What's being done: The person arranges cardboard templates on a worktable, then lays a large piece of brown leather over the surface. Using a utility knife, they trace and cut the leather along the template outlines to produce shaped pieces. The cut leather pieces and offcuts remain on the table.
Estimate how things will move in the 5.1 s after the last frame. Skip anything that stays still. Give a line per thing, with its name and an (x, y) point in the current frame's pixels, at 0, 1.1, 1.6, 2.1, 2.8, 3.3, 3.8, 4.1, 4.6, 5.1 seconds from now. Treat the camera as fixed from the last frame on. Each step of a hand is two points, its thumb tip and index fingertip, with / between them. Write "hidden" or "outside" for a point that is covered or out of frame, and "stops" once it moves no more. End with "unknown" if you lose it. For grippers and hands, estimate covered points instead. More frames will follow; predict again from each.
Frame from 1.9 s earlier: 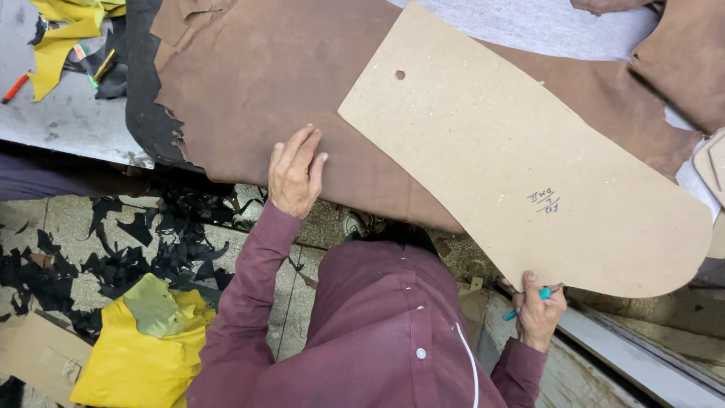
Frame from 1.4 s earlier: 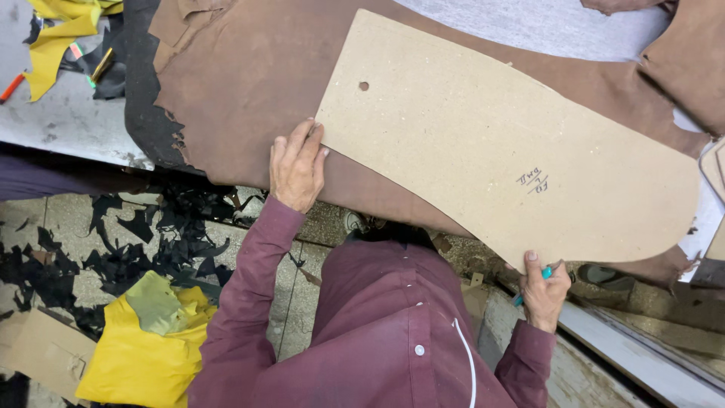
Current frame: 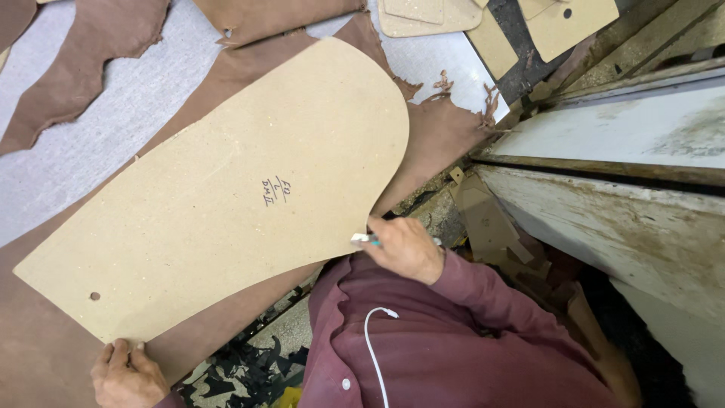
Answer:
large cardboard sleeve template: (232, 187) (227, 202) (204, 220) (316, 159) (206, 205) (202, 201) (226, 199) (217, 206) (222, 199) (221, 193)
teal utility knife: (373, 240) (433, 147) (417, 152) (419, 147) (421, 140) (423, 136) (420, 145) (411, 166) (397, 179) (394, 174)
left hand: (136, 351)/(123, 347) (141, 344)/(115, 344) (129, 380)/(87, 405) (365, 372)/(374, 387) (126, 370)/(94, 378) (126, 349)/(90, 357) (149, 337)/(123, 340) (153, 339)/(137, 340) (136, 355)/(117, 349) (132, 349)/(111, 342)
right hand: (359, 238)/(364, 228) (401, 154)/(401, 122) (393, 164)/(395, 123) (410, 159)/(414, 127) (395, 151)/(402, 115) (399, 149)/(406, 112) (398, 153)/(400, 115) (392, 166)/(393, 126) (385, 176)/(386, 133) (388, 173)/(383, 126)

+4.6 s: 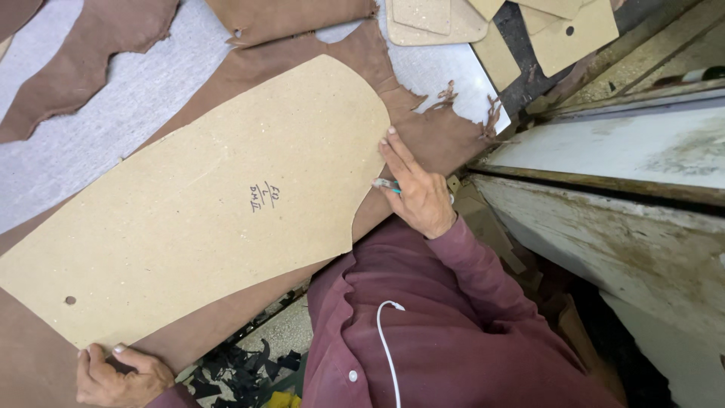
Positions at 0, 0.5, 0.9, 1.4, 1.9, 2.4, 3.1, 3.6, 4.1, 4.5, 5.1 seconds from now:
large cardboard sleeve template: (215, 202) (215, 196) (221, 199) (234, 193) (213, 200) (210, 197) (206, 199) (189, 213) (206, 201) (211, 197) (218, 198)
teal utility knife: (393, 188) (390, 183) (393, 177) (411, 104) (392, 38) (416, 80) (384, 159) (399, 215) (385, 168) (395, 164) (406, 157)
left hand: (119, 359)/(98, 352) (114, 352)/(93, 344) (111, 348)/(79, 346) (116, 358)/(95, 347) (119, 364)/(100, 351) (114, 366)/(98, 354) (136, 332)/(103, 340) (139, 334)/(101, 341) (123, 345)/(72, 364) (134, 349)/(84, 363) (146, 338)/(97, 352)
right hand: (380, 185)/(383, 143) (384, 183)/(381, 135) (372, 174)/(375, 133) (389, 95)/(393, 69) (369, 37)/(390, 32) (395, 84)/(416, 80) (369, 149)/(380, 118) (348, 228)/(339, 217) (369, 164)/(373, 134) (375, 161)/(380, 127) (383, 152)/(386, 118)

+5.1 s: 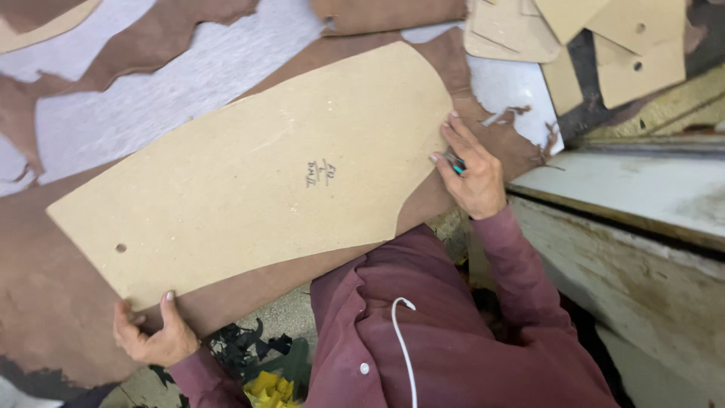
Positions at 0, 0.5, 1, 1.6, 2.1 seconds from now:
large cardboard sleeve template: (266, 176) (284, 165) (276, 170) (268, 166) (296, 142)
teal utility knife: (457, 165) (473, 151) (471, 150) (473, 144) (489, 123)
left hand: (171, 298)/(126, 303) (175, 299)/(128, 301) (175, 302)/(131, 302) (165, 303)/(119, 308) (295, 303)/(281, 303)
right hand: (435, 157)/(445, 125) (441, 160)/(448, 116) (444, 160)/(450, 116) (449, 156)/(455, 116) (464, 141)/(475, 105)

